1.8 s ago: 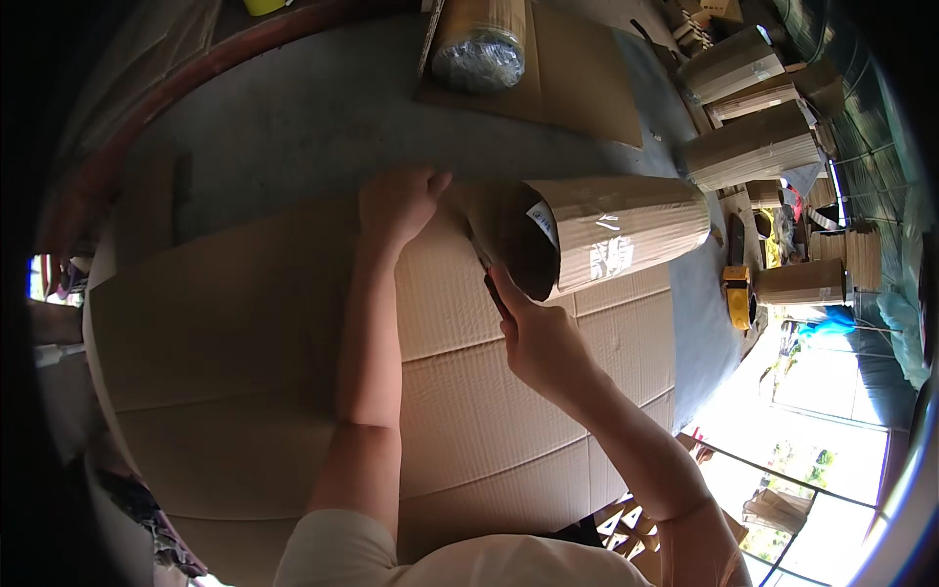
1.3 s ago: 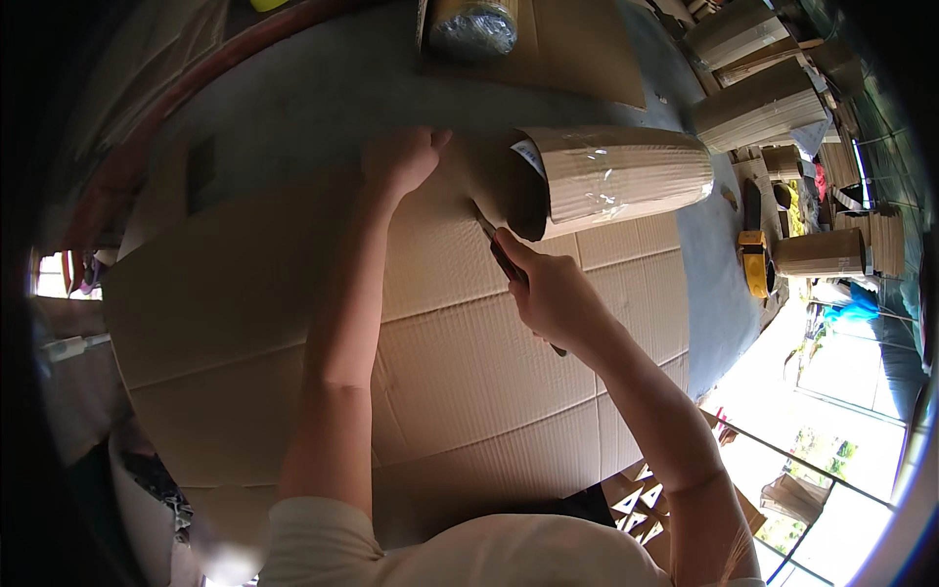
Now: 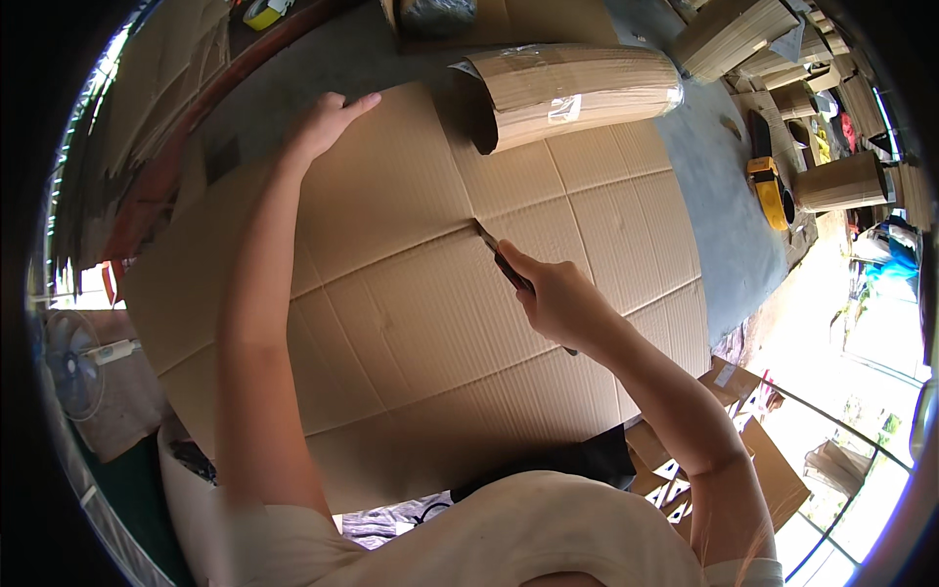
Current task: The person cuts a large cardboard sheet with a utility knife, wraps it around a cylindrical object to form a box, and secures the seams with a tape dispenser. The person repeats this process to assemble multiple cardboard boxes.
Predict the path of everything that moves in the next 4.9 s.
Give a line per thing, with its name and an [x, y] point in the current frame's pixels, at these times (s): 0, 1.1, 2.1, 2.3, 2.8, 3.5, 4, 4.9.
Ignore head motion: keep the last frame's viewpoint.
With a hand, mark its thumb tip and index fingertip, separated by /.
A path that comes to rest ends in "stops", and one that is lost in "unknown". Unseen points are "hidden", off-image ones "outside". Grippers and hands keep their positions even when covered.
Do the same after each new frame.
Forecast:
red and black utility knife: [512, 270] [542, 350] [529, 390] [527, 389] [545, 444] [550, 460] [575, 484] [737, 318]
large creased cardboard sheet: [418, 293] [467, 348] [439, 367] [435, 371] [427, 355] [425, 365] [369, 397] [354, 491]
left hand: [374, 100]/[341, 130] [358, 76]/[319, 111] [303, 102]/[286, 133] [303, 102]/[286, 132] [287, 111]/[267, 142] [259, 113]/[248, 138] [237, 128]/[215, 158] [375, 255]/[342, 206]
right hand: [524, 289]/[505, 243] [539, 352]/[522, 311] [550, 392]/[518, 339] [548, 389]/[516, 337] [561, 451]/[547, 406] [564, 464]/[549, 422] [586, 497]/[567, 457] [719, 320]/[739, 302]

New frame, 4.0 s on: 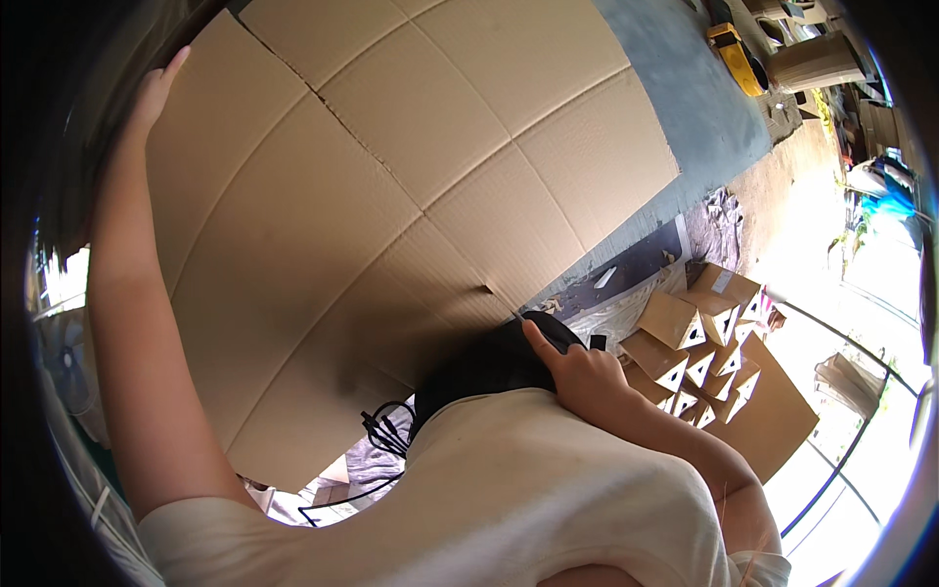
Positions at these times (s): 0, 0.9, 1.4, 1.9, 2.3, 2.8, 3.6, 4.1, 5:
red and black utility knife: [531, 329] [713, 157] [731, 99] stops
large creased cardboard sheet: [301, 257] [219, 281] stops
cut cardboard panel: [491, 132] [491, 132] [465, 72] [415, 158] [412, 175] [372, 265] [480, 209] [459, 166] [394, 230]
cardboard-wrapped cylinder: outside outside outside outside outside outside [596, 6] [558, 261] [429, 394]
left hand: [188, 49]/[171, 86] [305, 117]/[274, 78] [451, 234]/[411, 234] [570, 339]/[548, 277] [543, 393]/[545, 339] [499, 495]/[478, 467] [559, 320]/[583, 270] [597, 288]/[605, 252] [547, 297]/[500, 251]
right hand: [565, 376]/[534, 323] [696, 174]/[716, 155] [634, 93]/[635, 102] [557, 166]/[548, 166] outside outside [591, 64]/[563, 12] [566, 222]/[507, 183] [434, 47]/[410, 21]

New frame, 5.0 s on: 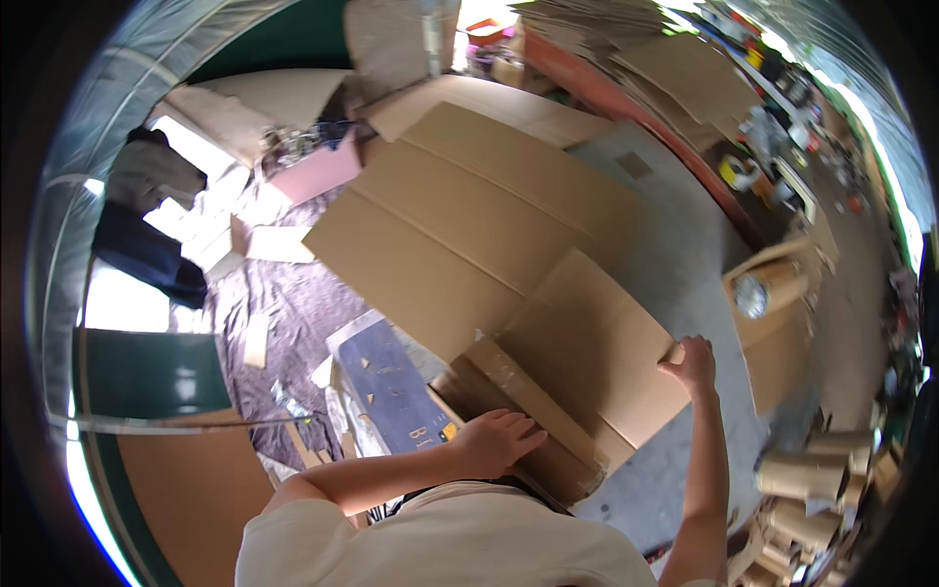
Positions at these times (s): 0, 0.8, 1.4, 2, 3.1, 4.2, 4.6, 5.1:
large creased cardboard sheet: [462, 220] [462, 220] [462, 220] [462, 220] [520, 262] [550, 311] [582, 308] [607, 325]
cut cardboard panel: [572, 374] [576, 409] [759, 431] [769, 351] [776, 382] stops
cardboard-wrapped cylinder: [528, 414] [622, 407] [767, 422] [785, 326] stops
left hand: [512, 470]/[545, 435] [574, 431]/[550, 390] [716, 427]/[739, 390] [756, 324]/[772, 303] [386, 303]/[353, 286] [546, 457]/[549, 463] [466, 315]/[459, 303] [458, 346]/[465, 340]
right hand: [661, 367]/[678, 348] [627, 488]/[635, 453] [719, 487]/[744, 462] [777, 357]/[775, 357] [657, 387]/[658, 382] [659, 416]/[657, 413] [722, 396]/[715, 398] [661, 410]/[672, 409]

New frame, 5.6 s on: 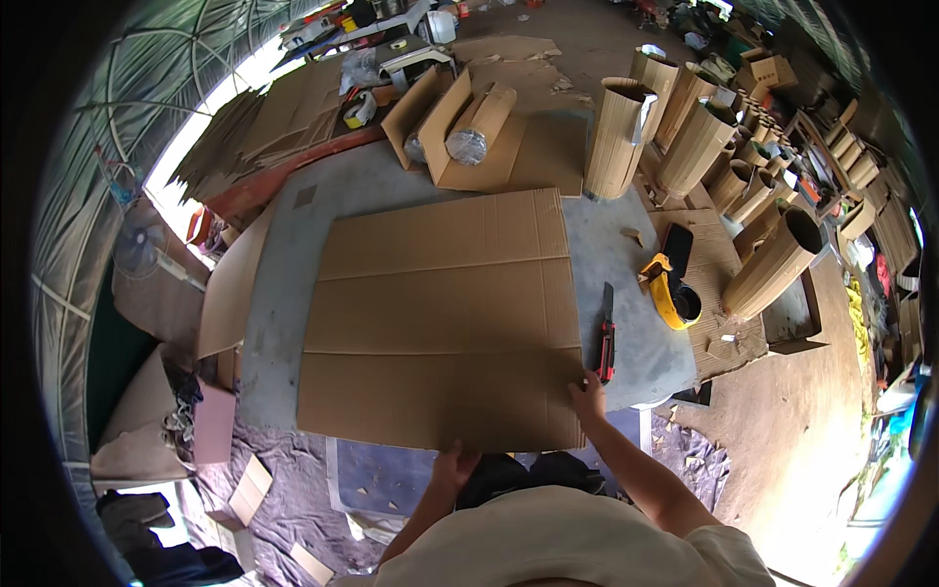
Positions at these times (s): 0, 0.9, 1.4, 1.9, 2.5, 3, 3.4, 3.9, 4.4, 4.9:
large creased cardboard sheet: [440, 320] [435, 327] [434, 321] [456, 323] [506, 320] stops
cardboard-wrapped cylinder with plant and label: hidden hidden hidden hidden [770, 224] [770, 224] [770, 224] [770, 224] [771, 219] [829, 166]
left hand: [452, 437]/[454, 432] [423, 412]/[423, 402] [406, 376]/[403, 355] [393, 375]/[392, 353] [523, 389]/[527, 367] [738, 376]/[744, 365] [796, 356]/[795, 348] [797, 277]/[795, 266] [771, 226]/[768, 225] [824, 152]/[822, 146]
right hand: [565, 385]/[576, 371] [591, 374]/[599, 348] [588, 399]/[612, 379] [597, 414]/[602, 404] [646, 484]/[645, 478] [767, 469]/[767, 465] [753, 510]/[751, 510] [852, 416]/[852, 412] [830, 377]/[828, 375] [827, 358]/[824, 356]

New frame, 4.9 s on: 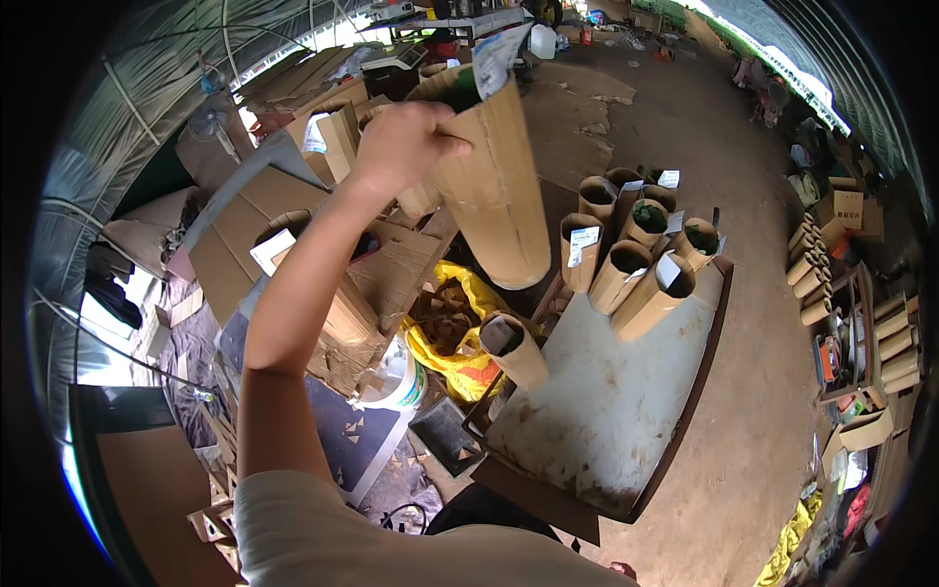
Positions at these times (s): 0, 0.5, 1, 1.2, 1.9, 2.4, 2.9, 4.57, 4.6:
cardboard-wrapped cylinder with plant and label: [489, 179] [389, 207] [357, 217] [362, 222] [352, 228] [372, 218] stops
cardboard-wrapped cylinder with plant and label: [695, 245] [695, 245] [695, 245] [695, 245] [708, 311] [691, 474] [407, 506] [236, 219] [237, 215]
left hand: [471, 147]/[446, 133] [358, 177]/[343, 168] [313, 189]/[308, 169] [314, 203]/[312, 165] [310, 216]/[304, 184] [353, 219]/[337, 176] [328, 565]/[319, 554] [206, 421]/[213, 430] [204, 418]/[211, 427]
right hand: [609, 564]/[612, 559] [598, 567]/[603, 563] [694, 380]/[695, 371] [707, 291]/[706, 278] [701, 323]/[710, 329] [708, 464]/[723, 470] [450, 556]/[463, 552] [225, 191]/[234, 180] [226, 192]/[234, 180]

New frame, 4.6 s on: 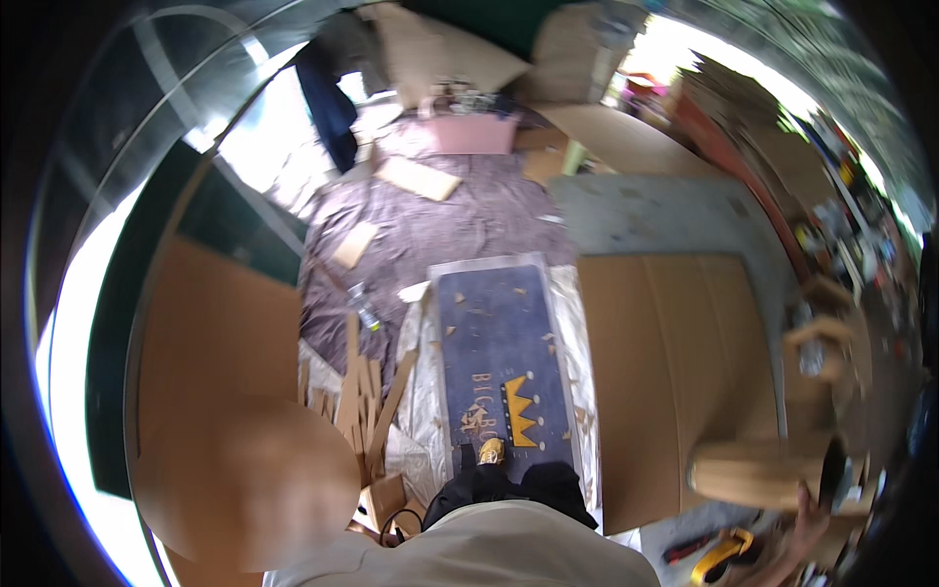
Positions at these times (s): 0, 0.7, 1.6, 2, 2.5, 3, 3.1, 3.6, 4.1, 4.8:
large creased cardboard sheet: [675, 382] [675, 382] [675, 382] [675, 382] [675, 382] [675, 382] [696, 408] [730, 410] [704, 393] [679, 385]
cardboard-wrapped cylinder with plant and label: [766, 474] [768, 460] [680, 380] [707, 369] [747, 384] [734, 376] [735, 376] [736, 381] stops
left hand: [414, 484]/[413, 494] [452, 372]/[441, 368] [676, 302]/[677, 291] [712, 303]/[710, 281] [747, 336]/[746, 320] [748, 331]/[744, 314] [748, 331]/[744, 314] [743, 339]/[740, 323] [686, 269]/[681, 253] [653, 253]/[644, 245]
right hand: [804, 495]/[815, 485] [800, 455]/[810, 474] [726, 472]/[706, 473] [751, 459]/[745, 448] [767, 456]/[763, 469] [750, 483]/[754, 488] [748, 477]/[757, 482] [742, 469]/[749, 470] [739, 482]/[736, 489] [724, 489]/[721, 493]

